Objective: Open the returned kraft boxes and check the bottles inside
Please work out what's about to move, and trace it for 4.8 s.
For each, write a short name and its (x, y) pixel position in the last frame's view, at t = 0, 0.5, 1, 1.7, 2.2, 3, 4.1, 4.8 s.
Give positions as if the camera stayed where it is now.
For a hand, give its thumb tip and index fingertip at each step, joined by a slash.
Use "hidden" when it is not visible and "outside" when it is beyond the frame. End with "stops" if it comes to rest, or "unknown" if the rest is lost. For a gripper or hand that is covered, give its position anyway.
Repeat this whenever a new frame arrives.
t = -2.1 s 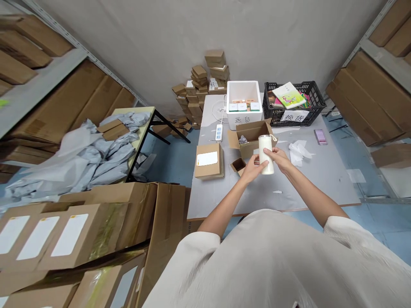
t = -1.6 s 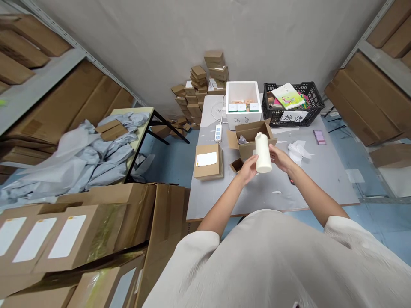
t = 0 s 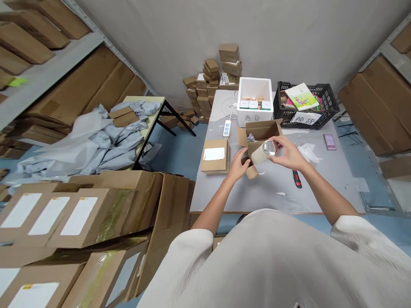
cream bottle with silver cap: (263, 152) (247, 156) (250, 159) (250, 164) (253, 166) hidden hidden hidden
small green and white product box: (249, 163) (247, 168) (249, 168) (251, 171) (254, 170) (260, 168) (260, 168) (263, 165)
left hand: (252, 160)/(250, 148) (240, 167)/(240, 159) (243, 169)/(243, 160) (242, 172)/(246, 163) (245, 170)/(246, 161) (257, 173)/(256, 160) (256, 168)/(257, 162) (249, 158)/(251, 156)
right hand: (267, 158)/(266, 141) (252, 160)/(251, 150) (255, 161)/(254, 153) (250, 171)/(251, 161) (261, 165)/(258, 160) (269, 172)/(263, 164) (265, 167)/(261, 162) (266, 170)/(265, 163)

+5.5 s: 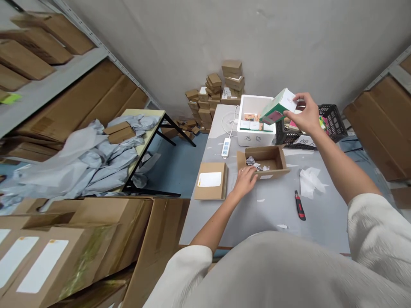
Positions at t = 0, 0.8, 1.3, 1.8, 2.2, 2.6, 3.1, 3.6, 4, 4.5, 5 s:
small green and white product box: (278, 107) (246, 118) stops
open kraft shipping box: (263, 162) (263, 162) (263, 162) (263, 162) (263, 162) (263, 162) (263, 162) (263, 165) (269, 172) (323, 182) (410, 206)
crumpled white wrapping paper: (311, 182) (311, 182) (311, 182) (311, 182) (309, 180) (310, 172) (261, 157) (265, 169) stops
left hand: (256, 175)/(259, 170) (253, 172)/(256, 169) (255, 173)/(258, 172) (284, 187)/(289, 183) (296, 196)/(301, 194) (289, 193)/(293, 188) (252, 181)/(255, 174) (243, 169)/(239, 165) (251, 169)/(253, 168) (302, 179)/(300, 183) (372, 194)/(375, 195)
right hand: (284, 112)/(291, 100) (245, 122)/(246, 118) (262, 125)/(261, 122) (314, 167)/(311, 164) (308, 184)/(312, 177) (310, 177)/(308, 173) (269, 164)/(262, 158) (289, 158)/(285, 160) (292, 169)/(287, 174) (351, 194)/(343, 191) outside

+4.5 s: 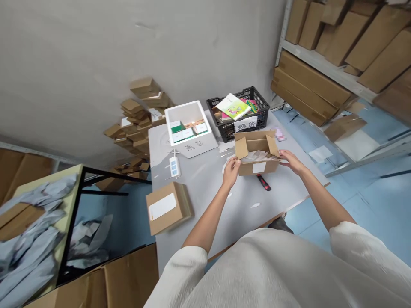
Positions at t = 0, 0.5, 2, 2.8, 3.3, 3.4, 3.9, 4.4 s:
open kraft shipping box: (257, 153) (323, 138) (319, 158) hidden hidden hidden hidden hidden
taped kraft box with white label: (168, 207) (168, 207) (168, 207) (168, 207) (168, 208) (169, 208) (197, 194) (226, 186)
left hand: (239, 160)/(242, 164) (301, 143)/(303, 142) (250, 170)/(249, 164) (170, 229)/(169, 220) (178, 225)/(172, 218) (178, 226)/(171, 218) (191, 208)/(186, 198) (218, 196)/(215, 186)
right hand: (280, 151)/(277, 152) (347, 140)/(339, 144) (274, 160)/(272, 160) (193, 201)/(192, 200) (176, 195)/(171, 185) (176, 195)/(173, 184) (211, 186)/(215, 182) (240, 186)/(242, 179)

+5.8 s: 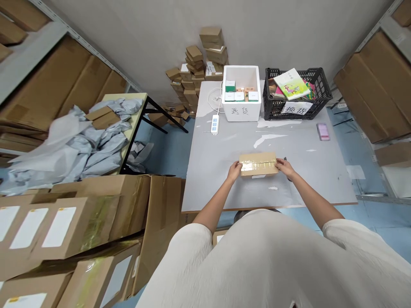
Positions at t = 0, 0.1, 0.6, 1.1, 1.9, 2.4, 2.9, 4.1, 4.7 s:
taped kraft box with white label: (258, 164) (259, 164) (256, 162) (256, 168) (257, 159) (254, 156) (252, 157) (244, 157) (255, 161)
right hand: (274, 164)/(274, 159) (274, 163)/(273, 158) (276, 154)/(272, 158) (274, 158)/(271, 159) (273, 160)/(271, 157) (266, 155)/(262, 149) (264, 156)/(262, 153) (260, 162)/(261, 157) (273, 165)/(274, 161)

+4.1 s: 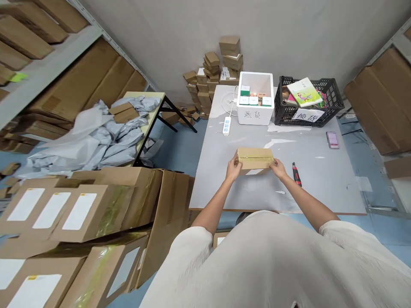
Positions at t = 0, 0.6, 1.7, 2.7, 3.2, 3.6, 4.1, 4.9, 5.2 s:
taped kraft box with white label: (255, 159) (265, 164) (265, 164) (260, 163) (261, 163) (262, 164) (264, 163) stops
red and black utility knife: (297, 175) (297, 175) (307, 161) (255, 160) (255, 158) (256, 159) (271, 158) (288, 159) (292, 158)
left hand: (242, 162)/(238, 156) (251, 165)/(249, 160) (251, 166)/(246, 158) stops
right hand: (270, 165)/(270, 160) (283, 169)/(283, 165) (300, 166)/(300, 165) (263, 162)/(263, 162) (262, 161)/(263, 162) (263, 161)/(264, 162) (274, 161)/(275, 162) (287, 161)/(288, 162) (292, 161)/(291, 162)

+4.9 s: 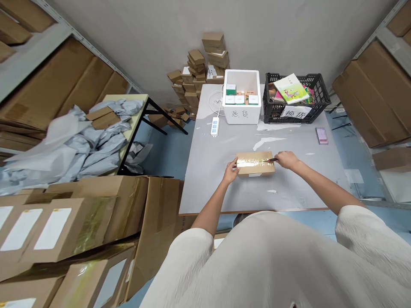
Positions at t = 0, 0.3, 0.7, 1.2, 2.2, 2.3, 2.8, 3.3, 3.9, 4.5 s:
red and black utility knife: (273, 160) (277, 159) (281, 160) (291, 158) (284, 159) (283, 159) (280, 159) (281, 161) (287, 165) (287, 172)
left hand: (239, 167)/(237, 157) (239, 168)/(237, 158) (239, 167)/(237, 158) (249, 167)/(249, 159) (262, 173)/(263, 165) stops
right hand: (276, 160)/(277, 162) (280, 160)/(280, 162) (286, 160)/(285, 161) (294, 160)/(292, 160) (285, 162)/(284, 162) (285, 162)/(284, 162) (284, 160)/(281, 161) (283, 164)/(285, 165) (284, 168)/(288, 169) (283, 172)/(287, 174)

